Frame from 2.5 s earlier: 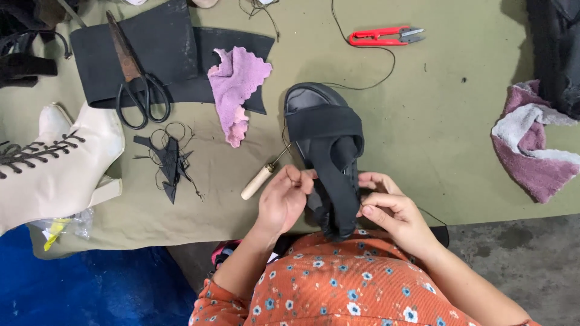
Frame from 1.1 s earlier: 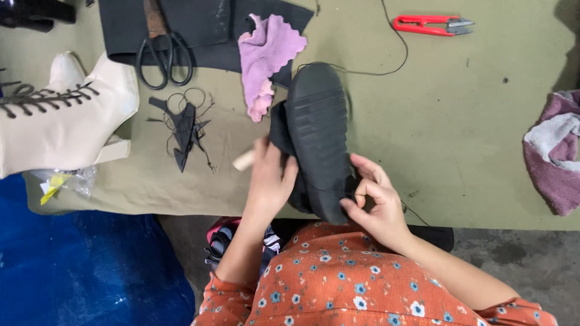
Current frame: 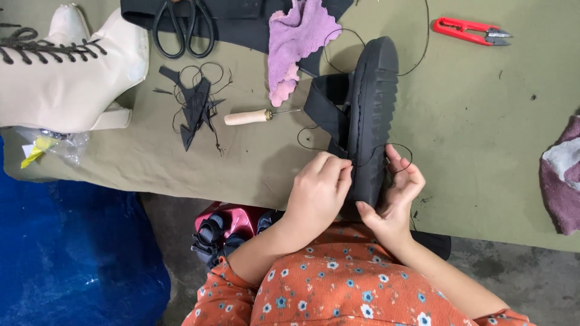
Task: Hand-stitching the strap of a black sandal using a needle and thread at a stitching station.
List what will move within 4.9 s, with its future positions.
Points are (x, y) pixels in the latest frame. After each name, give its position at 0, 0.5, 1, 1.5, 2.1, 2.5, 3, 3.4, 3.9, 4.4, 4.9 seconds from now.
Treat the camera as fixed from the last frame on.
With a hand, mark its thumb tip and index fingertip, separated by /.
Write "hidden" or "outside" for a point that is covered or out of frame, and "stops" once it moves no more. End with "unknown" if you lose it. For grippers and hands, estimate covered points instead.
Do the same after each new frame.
black sandal: (362, 122) (369, 120) (361, 121) (362, 122) (361, 125) (361, 121) (360, 122) (362, 119) (364, 116) (370, 115) (373, 117)
black stitching thread: (385, 148) (390, 146) (389, 147) (392, 146) (390, 147) (393, 142) (392, 144) (394, 141) (399, 130) (403, 132) (386, 169)
left hand: (344, 165)/(345, 168) (351, 167)/(351, 167) (347, 174)/(347, 172) (349, 177)/(349, 176) (355, 175)/(348, 177) (361, 181)/(356, 165) (356, 177)/(355, 179) (350, 178)/(338, 164) (350, 173)/(343, 180) (353, 165)/(351, 178) (368, 170)/(360, 178)
right hand: (355, 202)/(404, 162) (363, 201)/(410, 163) (362, 201)/(408, 163) (364, 202)/(406, 165) (365, 203)/(404, 167) (365, 200)/(404, 164) (367, 201)/(404, 166) (367, 198)/(403, 164) (351, 182)/(397, 142) (360, 181)/(410, 146) (439, 176)/(455, 147)

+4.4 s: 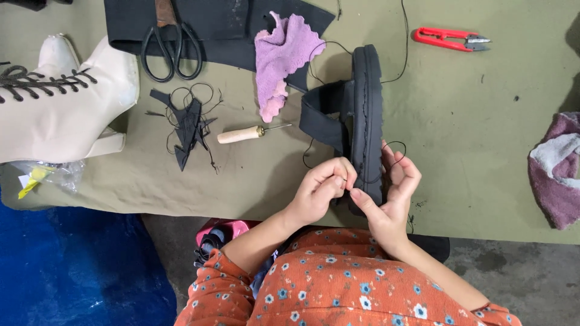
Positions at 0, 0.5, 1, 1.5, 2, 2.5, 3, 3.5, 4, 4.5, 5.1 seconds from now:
black sandal: (357, 127) (360, 130) (364, 129) (356, 151) (373, 148) (362, 142) (366, 133) (375, 131) (382, 128) (385, 129) (374, 128)
red thread snips: (450, 40) (450, 40) (450, 40) (450, 40) (476, 33) (412, 98) (340, 172) (358, 170) (368, 168) (372, 171) (353, 164)
black stitching thread: (390, 142) (372, 182) (391, 185) (465, 207) (474, 200) (460, 206) (458, 209) (475, 211) (483, 200) (495, 204) (530, 184)
left hand: (344, 176)/(343, 189) (359, 182)/(351, 190) (370, 182)/(365, 186) (427, 15)/outside (437, 34)/(468, 9) unknown
right hand: (352, 191)/(398, 154) (429, 180)/(443, 151) (393, 203)/(395, 188) (368, 190)/(371, 172) (365, 192)/(368, 172) (376, 182)/(372, 178) (382, 175)/(381, 176) (385, 173)/(384, 176) (390, 168)/(389, 172) (406, 164)/(398, 173) (419, 194)/(470, 127)

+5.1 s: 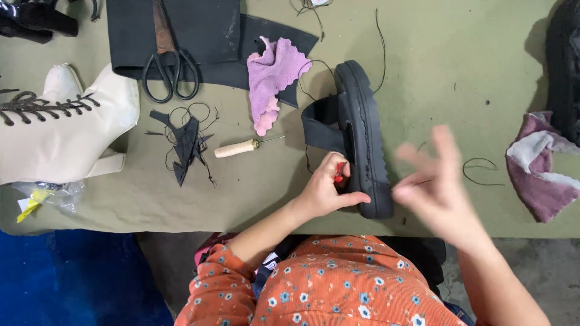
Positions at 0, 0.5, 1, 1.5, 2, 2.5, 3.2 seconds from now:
black sandal: (356, 138) (360, 140) (366, 139) (365, 137) (374, 137) (387, 136) (358, 139)
red thread snips: (341, 173) (346, 175) (355, 174) (209, 143) (199, 146) stops
black stitching thread: (471, 168) (418, 193) (464, 191) (464, 191) (464, 191) (546, 160) (482, 180)
left hand: (365, 200)/(345, 175) (369, 200)/(349, 179) (380, 200)/(356, 174) (216, 143)/(202, 134) (351, 173)/(357, 153) (319, 144)/(325, 157) (333, 153)/(331, 162)
right hand: (400, 195)/(438, 132) (470, 159)/(473, 182) (559, 174)/(576, 133) (372, 191)/(399, 154) (400, 182)/(410, 157) (427, 165)/(419, 152) (389, 183)/(384, 166)

